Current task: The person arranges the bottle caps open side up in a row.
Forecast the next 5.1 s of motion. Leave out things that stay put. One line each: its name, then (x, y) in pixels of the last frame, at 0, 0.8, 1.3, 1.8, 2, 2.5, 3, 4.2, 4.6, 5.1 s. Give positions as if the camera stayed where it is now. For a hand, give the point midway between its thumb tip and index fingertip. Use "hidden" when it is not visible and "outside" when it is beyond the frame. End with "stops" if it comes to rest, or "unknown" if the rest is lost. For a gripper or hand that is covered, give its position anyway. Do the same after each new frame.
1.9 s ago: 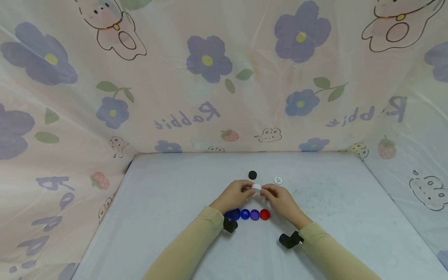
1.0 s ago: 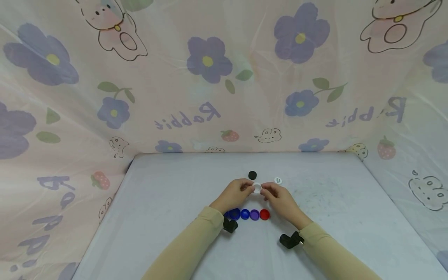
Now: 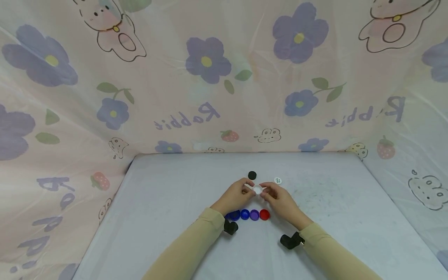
translucent white bottle cap: (258, 190) (272, 202) (275, 209) (274, 212) (274, 213) (274, 213) (275, 213) hidden (274, 214) (274, 214)
left hand: (258, 191) (272, 205) (274, 216) (272, 220) (272, 220) (272, 220) (272, 220) (250, 180) (252, 182) (251, 185)
right hand: (262, 191) (275, 206) (278, 213) (278, 216) (278, 216) (278, 216) (278, 216) (259, 176) (256, 180) (255, 184)

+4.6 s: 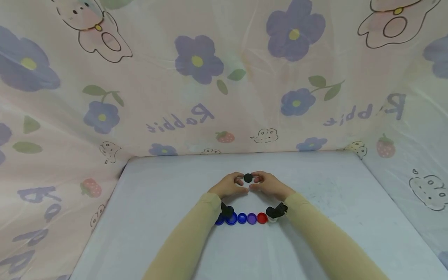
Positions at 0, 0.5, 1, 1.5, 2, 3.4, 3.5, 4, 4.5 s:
black bottle cap: (249, 178) (248, 184) (247, 185) (247, 184) (251, 192) stops
left hand: (249, 184) (248, 188) (248, 189) (248, 187) (252, 196) stops
right hand: (253, 182) (252, 186) (250, 188) (250, 186) (254, 195) (252, 194) stops

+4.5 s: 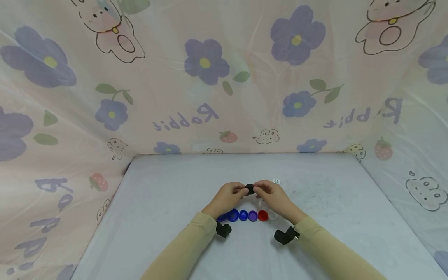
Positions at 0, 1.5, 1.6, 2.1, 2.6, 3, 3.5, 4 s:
black bottle cap: (250, 189) (264, 193) (269, 195) (283, 206) (283, 211) stops
left hand: (251, 192) (266, 196) (270, 198) (285, 209) (283, 217) stops
right hand: (255, 189) (268, 196) (273, 198) (286, 209) (286, 213) stops

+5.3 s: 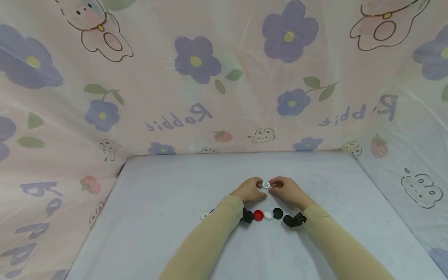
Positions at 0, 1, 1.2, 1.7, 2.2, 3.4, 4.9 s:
white bottle cap with printed code: (267, 184) (263, 185) (262, 185) (259, 185) (259, 185) (260, 187) (288, 206)
left hand: (268, 191) (266, 190) (264, 189) (262, 189) (261, 187) (260, 185) (291, 212)
right hand: (272, 187) (266, 188) (264, 187) (262, 188) (263, 186) (264, 187) (290, 208)

